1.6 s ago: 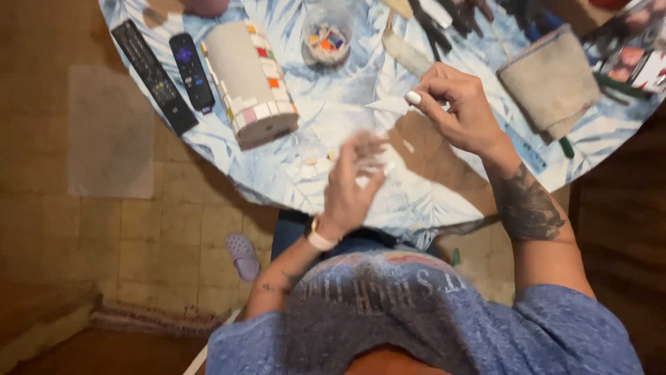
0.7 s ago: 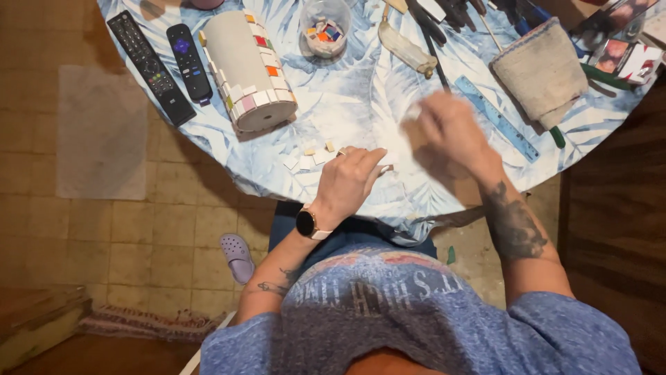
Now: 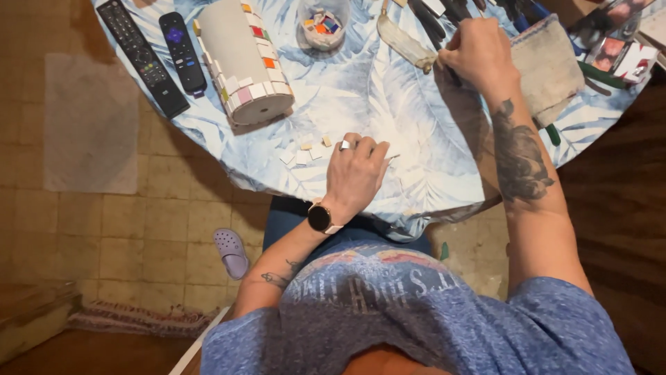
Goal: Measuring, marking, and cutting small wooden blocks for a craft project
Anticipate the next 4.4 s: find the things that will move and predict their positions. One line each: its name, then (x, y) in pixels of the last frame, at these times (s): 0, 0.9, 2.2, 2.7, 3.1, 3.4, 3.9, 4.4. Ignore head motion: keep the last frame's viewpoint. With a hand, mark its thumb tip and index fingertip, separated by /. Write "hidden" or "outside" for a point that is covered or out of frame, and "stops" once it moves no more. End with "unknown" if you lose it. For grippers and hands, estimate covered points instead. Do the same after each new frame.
black marker pen: (450, 69) (518, 89) (474, 106) (446, 151) (441, 159) (448, 169) (436, 179) (423, 189)
blue plastic ruler: hidden (483, 100) (458, 120) (409, 167) (418, 189) stops
left hand: (384, 161)/(382, 149) (374, 153)/(372, 142) (377, 162)/(372, 142) (378, 173)/(378, 136) (398, 181)/(390, 176) (397, 179)/(395, 181) (380, 175)/(393, 167) (384, 174)/(392, 166)
right hand: (449, 56)/(455, 55) (508, 118)/(516, 115) (474, 141)/(485, 130) (437, 150)/(436, 136) (436, 140)/(433, 132) (441, 144)/(442, 138) (451, 142)/(439, 122) (424, 153)/(408, 150)

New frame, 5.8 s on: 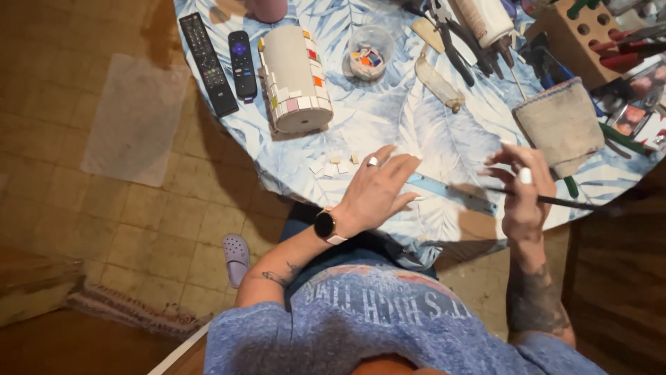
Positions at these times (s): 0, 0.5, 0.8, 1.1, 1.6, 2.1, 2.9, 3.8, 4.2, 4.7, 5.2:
black marker pen: (541, 199) (464, 197) (462, 194) (467, 190) (492, 187) (483, 186) (464, 193) (498, 192) (455, 192) stops
blue plastic ruler: (453, 193) (433, 178) (429, 176) (436, 177) (455, 172) (445, 169) (424, 164) (451, 163) (424, 163) (429, 166) (429, 168)
left hand: (417, 193)/(418, 161) (404, 186)/(412, 169) (404, 182)/(410, 167) (401, 182)/(400, 172) (398, 176)/(398, 168) (399, 173)/(396, 164) (411, 214)/(422, 202) (400, 185)/(402, 172) (419, 218)/(419, 191) (423, 228)/(420, 190) (423, 228)/(420, 189)
right hand: (512, 170)/(499, 150) (441, 183)/(440, 171) (438, 182)/(438, 174) (438, 187)/(443, 173) (459, 182)/(481, 177) (449, 180)/(470, 177) (432, 182)/(449, 188) (478, 172)/(482, 179) (428, 178)/(439, 186) (434, 176)/(444, 187) (435, 178)/(442, 186)

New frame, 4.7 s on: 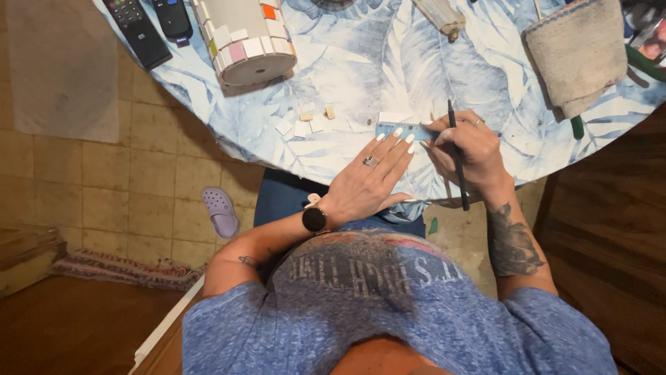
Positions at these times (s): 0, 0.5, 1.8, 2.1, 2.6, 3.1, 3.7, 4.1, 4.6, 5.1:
black marker pen: (458, 155) (457, 155) (478, 138) (468, 122) (459, 123) (459, 124) (459, 126) (459, 126) (457, 126) (461, 143)
right hand: (428, 135)/(439, 148) (429, 135)/(437, 147) (434, 118)/(427, 109) (408, 125)/(405, 118) (406, 124)/(409, 119) (406, 123)/(409, 120) (405, 125)/(408, 123) (407, 124)/(410, 121) (423, 115)/(416, 110) (443, 145)/(450, 130)

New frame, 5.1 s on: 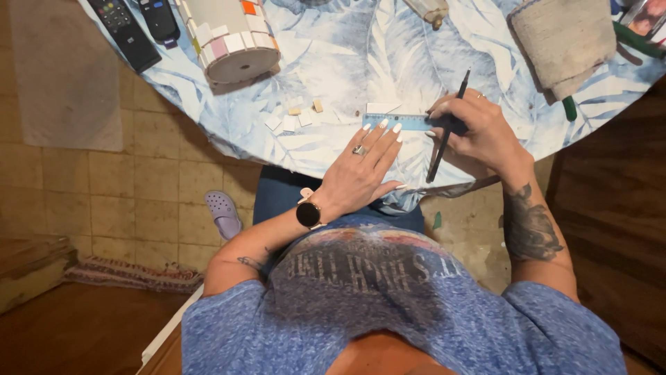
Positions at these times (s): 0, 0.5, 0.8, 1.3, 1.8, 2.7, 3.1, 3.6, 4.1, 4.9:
black marker pen: (447, 127) (485, 116) (506, 110) (432, 138) (433, 135) (439, 134) (499, 123) (454, 117) (447, 118) (450, 113)
blue plastic ruler: (418, 123) (445, 101) (468, 79) (407, 120) (408, 116) (407, 114) (401, 113) (401, 113) (401, 113) (404, 119)
left hand: (404, 181)/(401, 141) (369, 125)/(364, 97) (380, 150)/(374, 131) (397, 171)/(400, 138) (401, 181)/(400, 133) (403, 180)/(400, 132) (403, 182)/(399, 134) (403, 183)/(398, 135) (403, 183)/(396, 136) (402, 184)/(400, 144)
right hand: (430, 130)/(436, 115) (462, 115)/(478, 109) (485, 109)/(503, 98) (405, 138)/(426, 137) (409, 130)/(427, 134) (412, 130)/(431, 125) (488, 98)/(459, 87) (408, 115)/(406, 107) (403, 114)/(401, 111) (433, 122)/(427, 113)

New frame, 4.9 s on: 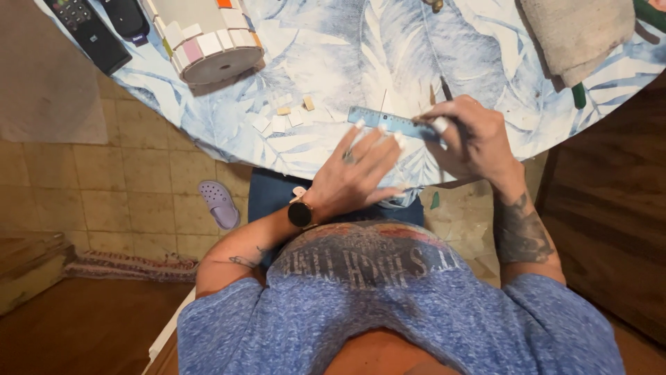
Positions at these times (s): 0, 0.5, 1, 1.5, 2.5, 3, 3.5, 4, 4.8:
black marker pen: (454, 115) (478, 135) (482, 152) (477, 214) (558, 288) (561, 264) (561, 252) (544, 58) (511, 81)
black pen cap: hidden hidden hidden hidden (395, 174) (400, 175) (426, 167) hidden hidden
blue plastic ruler: (404, 125) (431, 109) (468, 90) stops
translucent glass cutter with brass tip: (434, 4) (434, 4) (434, 4) (434, 4) (434, 4) (434, 4) (434, 4) (434, 4) outside
left hand: (403, 191)/(399, 150) (383, 193)/(393, 179) (415, 195)/(403, 165) (415, 183)/(398, 183) (399, 182)/(406, 172) (406, 179)/(412, 171) (419, 178)/(420, 166) (402, 174)/(401, 143) (389, 152)/(388, 101)
right hand: (435, 124)/(429, 114) (451, 126)/(469, 120) (477, 93)/(488, 77) (436, 133)/(448, 121) (527, 175)/(498, 153) (523, 158)/(493, 154) (505, 152)/(479, 155) (514, 42)/(535, 63) outside

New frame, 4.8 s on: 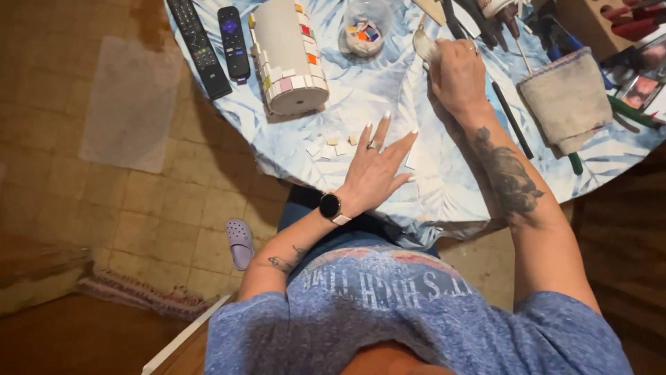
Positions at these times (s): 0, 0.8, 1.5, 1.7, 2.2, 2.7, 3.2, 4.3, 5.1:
translucent glass cutter with brass tip: (428, 49) (473, 124) (451, 148) (442, 157) (434, 162) (433, 162) (430, 163) stops
left hand: (412, 179)/(415, 134) (409, 174)/(416, 129) (406, 186)/(393, 142) (409, 196)/(396, 151) (410, 202)/(398, 155) (409, 208)/(398, 159) (406, 219)/(396, 162) (409, 227)/(397, 160) (409, 226)/(397, 163)
right hand: (438, 69)/(441, 42) (483, 135)/(487, 112) (453, 168)/(450, 149) (446, 175)/(447, 159) (439, 179)/(441, 165) (437, 181)/(439, 165) (435, 185)/(445, 169) (435, 182)/(444, 169) (430, 181)/(440, 170)

